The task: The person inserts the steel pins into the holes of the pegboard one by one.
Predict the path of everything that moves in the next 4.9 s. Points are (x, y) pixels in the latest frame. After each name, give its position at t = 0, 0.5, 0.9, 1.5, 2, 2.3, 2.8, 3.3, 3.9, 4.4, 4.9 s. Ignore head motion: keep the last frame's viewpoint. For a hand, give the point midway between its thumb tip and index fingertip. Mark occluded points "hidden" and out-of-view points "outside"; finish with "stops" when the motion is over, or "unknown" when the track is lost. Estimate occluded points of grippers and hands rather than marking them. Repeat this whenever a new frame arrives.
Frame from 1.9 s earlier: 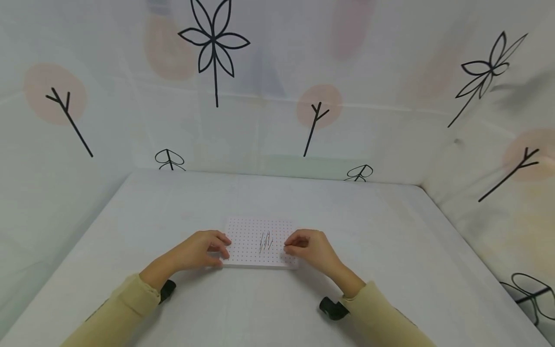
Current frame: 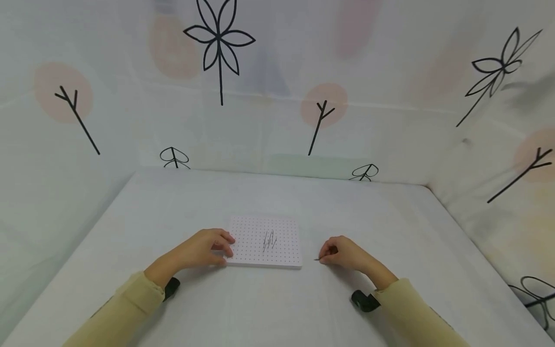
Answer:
thin steel pin: (321, 258) (321, 258) (318, 248) (305, 246) (296, 244) (290, 243) (282, 244) (275, 244) (271, 244) (269, 248) hidden
right hand: (329, 261) (328, 257) (325, 251) (314, 247) (303, 246) (298, 245) (291, 246) (283, 249) stops

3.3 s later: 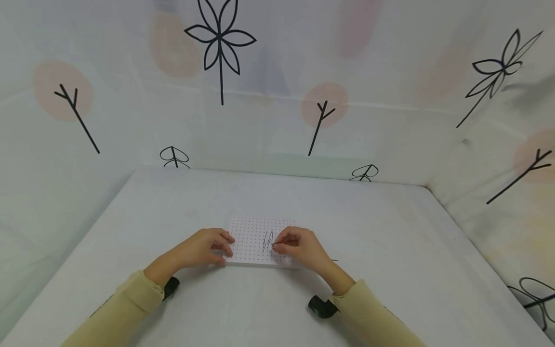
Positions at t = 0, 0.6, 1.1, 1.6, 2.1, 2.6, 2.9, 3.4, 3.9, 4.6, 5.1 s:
right hand: (283, 249) (279, 248) (277, 250) (279, 249) (293, 252) (307, 251) (316, 250) (327, 254) (332, 261) stops

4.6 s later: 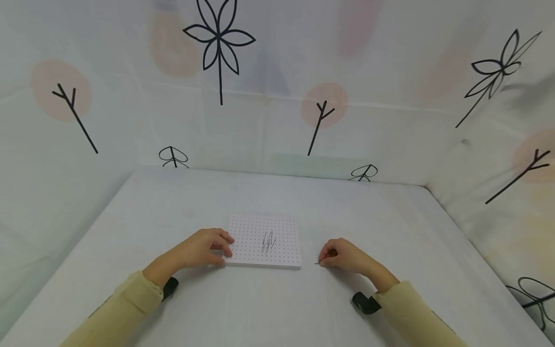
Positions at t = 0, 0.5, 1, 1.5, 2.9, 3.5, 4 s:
thin steel pin: (322, 261) (322, 260) (322, 253) (317, 243) (290, 245) (280, 247) (275, 248)
right hand: (329, 264) (328, 263) (327, 257) (323, 248) (300, 244) (291, 247) (286, 249)

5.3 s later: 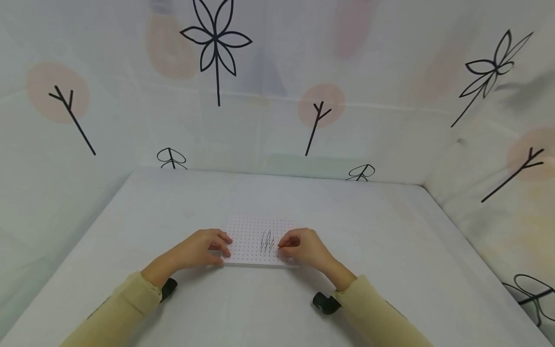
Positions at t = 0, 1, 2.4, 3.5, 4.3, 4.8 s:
thin steel pin: (319, 262) (319, 262) (321, 263) (309, 242) (297, 240) (288, 241)
right hand: (287, 252) (311, 255) (327, 266) (315, 245) (305, 239) (299, 238)

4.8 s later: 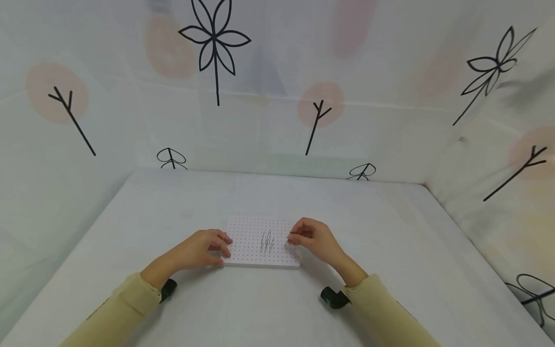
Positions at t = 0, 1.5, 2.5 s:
thin steel pin: (288, 241) (279, 240) (275, 243)
right hand: (299, 238) (289, 238) (287, 242)

